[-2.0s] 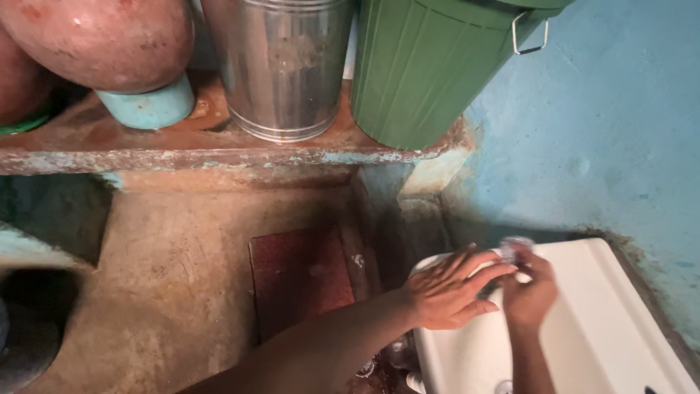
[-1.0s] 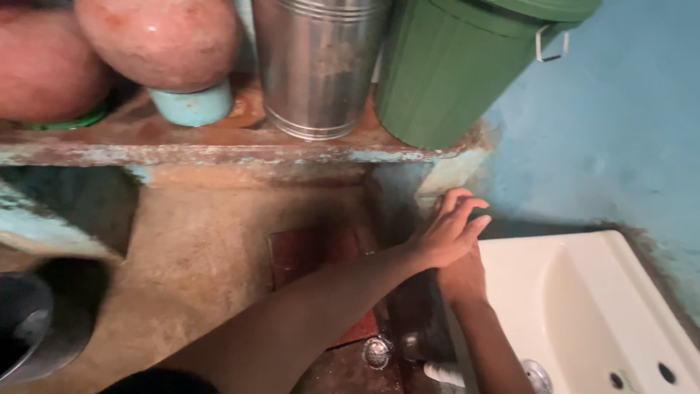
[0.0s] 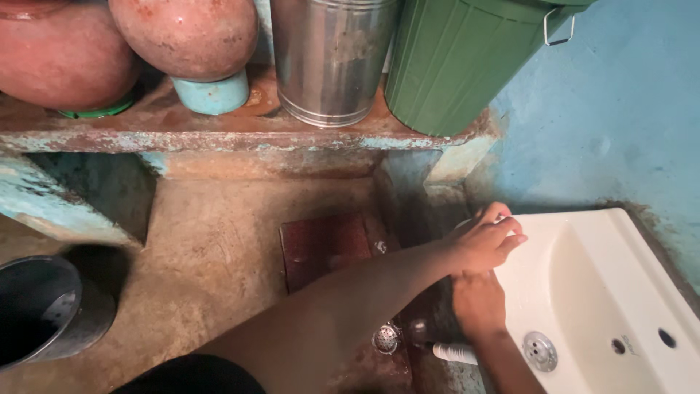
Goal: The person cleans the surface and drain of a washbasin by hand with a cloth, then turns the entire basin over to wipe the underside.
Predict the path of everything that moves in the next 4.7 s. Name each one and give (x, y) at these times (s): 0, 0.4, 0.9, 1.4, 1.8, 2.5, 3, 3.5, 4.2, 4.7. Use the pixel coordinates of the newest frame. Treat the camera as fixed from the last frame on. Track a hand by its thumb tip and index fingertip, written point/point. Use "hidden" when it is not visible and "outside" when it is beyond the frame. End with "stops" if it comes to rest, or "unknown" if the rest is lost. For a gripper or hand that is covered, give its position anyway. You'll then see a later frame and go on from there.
steel wool scrubber: hidden hidden hidden (450, 254) (451, 250) (446, 262) (474, 254) (501, 246) (530, 250) (495, 252)
left hand: (523, 239)/(521, 234) (529, 251)/(527, 246) (527, 263)/(531, 258) (489, 206)/(491, 200) (490, 206)/(491, 200) (472, 197)/(473, 192) (485, 204)/(470, 194) (493, 212)/(471, 191) stops
right hand: (460, 276)/(460, 259) (459, 290)/(461, 294) (477, 292)/(481, 295) (441, 259)/(462, 250) (443, 255)/(469, 243) (448, 226)/(455, 210) (478, 220)/(484, 221) (507, 209)/(518, 222) (550, 217)/(556, 207) (516, 221)/(541, 208)

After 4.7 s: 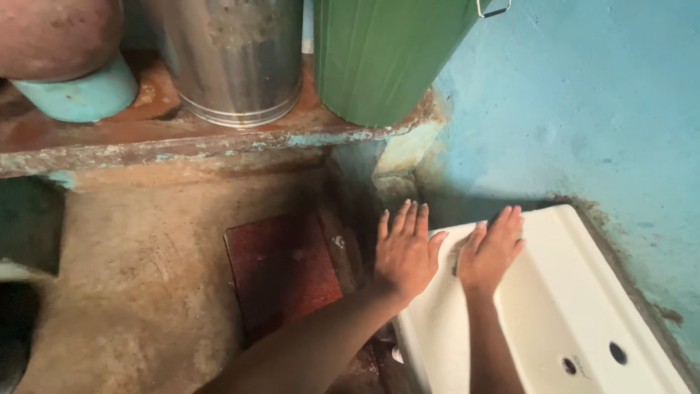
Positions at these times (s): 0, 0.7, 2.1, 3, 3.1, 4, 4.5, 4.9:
steel wool scrubber: (458, 264) (432, 285) (582, 270) (578, 319) (570, 307) (519, 241) (564, 311) (569, 301)
left hand: (445, 233)/(422, 205) (447, 233)/(425, 205) (446, 237)/(425, 208) (454, 236)/(432, 208) (453, 235)/(431, 207) (448, 234)/(426, 206) (453, 238)/(437, 207) outside
right hand: (479, 227)/(507, 210) (447, 255)/(484, 248) (575, 286)/(581, 275) (601, 357)/(573, 331) (597, 350)/(566, 322) (546, 274)/(525, 255) (580, 355)/(565, 326) (579, 337)/(588, 323)

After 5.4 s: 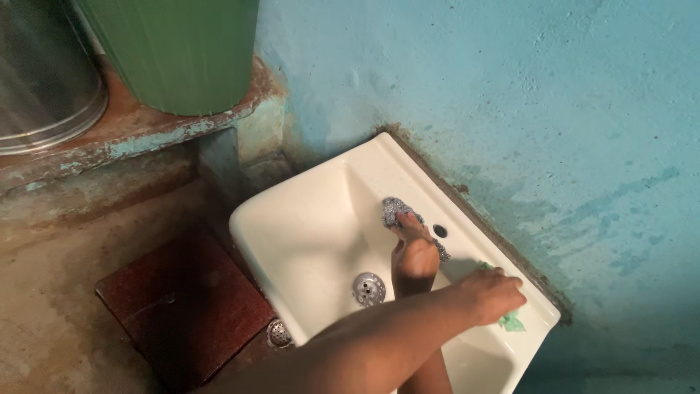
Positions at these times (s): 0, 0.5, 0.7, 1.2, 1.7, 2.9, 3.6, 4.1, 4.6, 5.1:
steel wool scrubber: (399, 214) (407, 216) (441, 254) (425, 239) (457, 277) (505, 344) (422, 225) (386, 197) (379, 180) (310, 185)
green cloth: (506, 312) (492, 232) (465, 223) (404, 219) (435, 251) (496, 297) (459, 288) (459, 288) hidden hidden
left hand: (510, 303)/(517, 303) (471, 230)/(488, 224) (445, 219)/(459, 212) (386, 222)/(399, 212) (420, 251)/(434, 246) (488, 330)/(495, 319) (375, 247)/(391, 231) (341, 247)/(360, 228) (302, 229)/(316, 210) (274, 201)/(265, 163)
right hand: (408, 235)/(396, 228) (415, 236)/(420, 232) (447, 267)/(446, 254) (427, 260)/(421, 257) (445, 295)/(447, 292) (541, 325)/(543, 334) (428, 234)/(438, 216) (385, 210)/(392, 191) (377, 183)/(384, 164) (309, 180)/(307, 172)

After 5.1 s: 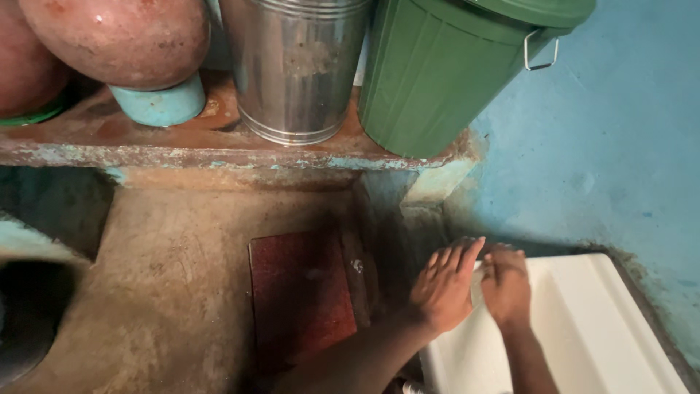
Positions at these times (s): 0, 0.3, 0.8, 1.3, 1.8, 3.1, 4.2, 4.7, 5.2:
steel wool scrubber: (488, 266) (486, 256) (478, 268) (503, 272) (491, 270) (483, 292) (558, 264) (576, 282) (533, 262)
left hand: (465, 280)/(475, 239) (460, 278)/(470, 239) (463, 282)/(468, 238) (462, 281)/(470, 239) (461, 281)/(468, 240) (462, 282)/(468, 235) (455, 280)/(468, 232) stops
right hand: (490, 261)/(489, 250) (491, 256)/(485, 246) (479, 257)/(473, 244) (507, 265)/(500, 250) (496, 272)/(488, 253) (497, 274)/(490, 255) (556, 271)/(558, 257) (578, 284)/(569, 270) (533, 271)/(526, 256)

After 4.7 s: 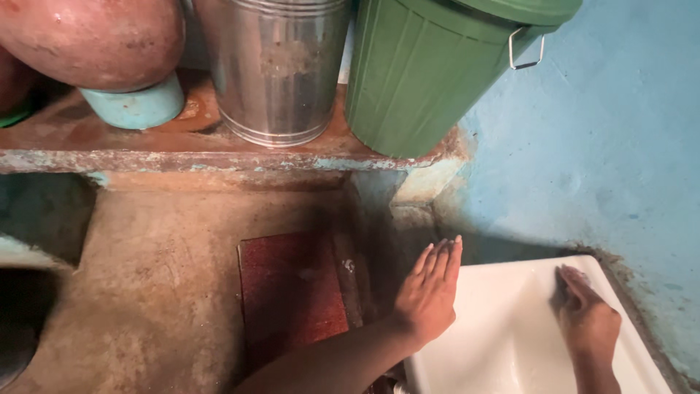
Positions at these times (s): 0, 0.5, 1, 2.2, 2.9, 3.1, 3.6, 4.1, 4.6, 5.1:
steel wool scrubber: (568, 283) (524, 264) (554, 272) (500, 281) (464, 330) (450, 371) (444, 364) (481, 300) (484, 299) (494, 289)
left hand: (441, 287)/(453, 239) (444, 286)/(454, 240) (444, 286)/(455, 239) (452, 277)/(460, 241) (462, 284)/(468, 246) (459, 286)/(466, 250) (448, 281)/(460, 255) (442, 285)/(455, 265) (440, 283)/(453, 268) (437, 286)/(453, 264)
right hand: (570, 285)/(561, 270) (525, 273)/(518, 257) (548, 275)/(543, 267) (498, 281)/(500, 252) (456, 327)/(477, 311) (443, 353)/(447, 333) (442, 338)/(435, 321) (476, 292)/(495, 287) (479, 291)/(496, 287) (487, 281)/(508, 273)

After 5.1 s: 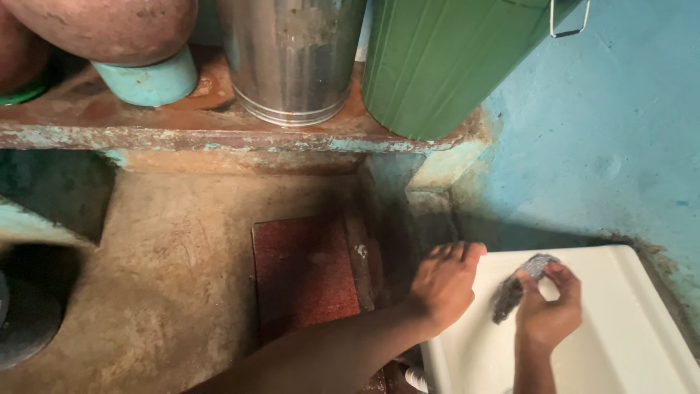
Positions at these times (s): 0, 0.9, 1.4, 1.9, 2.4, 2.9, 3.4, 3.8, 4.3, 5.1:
steel wool scrubber: (521, 281) (524, 278) (522, 266) (507, 315) (506, 318) (463, 336) (473, 358) (465, 376) (483, 382) outside
left hand: (459, 276)/(478, 254) (463, 282)/(481, 245) (514, 279)/(512, 264) (518, 291)/(516, 294) (539, 297)/(535, 295) (496, 308)/(491, 306) (497, 327)/(494, 326) (500, 338)/(499, 336) (504, 349)/(506, 349) outside
right hand: (513, 273)/(537, 265) (530, 264)/(538, 253) (518, 279)/(528, 267) (534, 275)/(542, 272) (538, 283)/(538, 290) (494, 294)/(500, 298) (502, 317)/(507, 318) (486, 336)/(492, 334) (494, 345)/(503, 342) outside

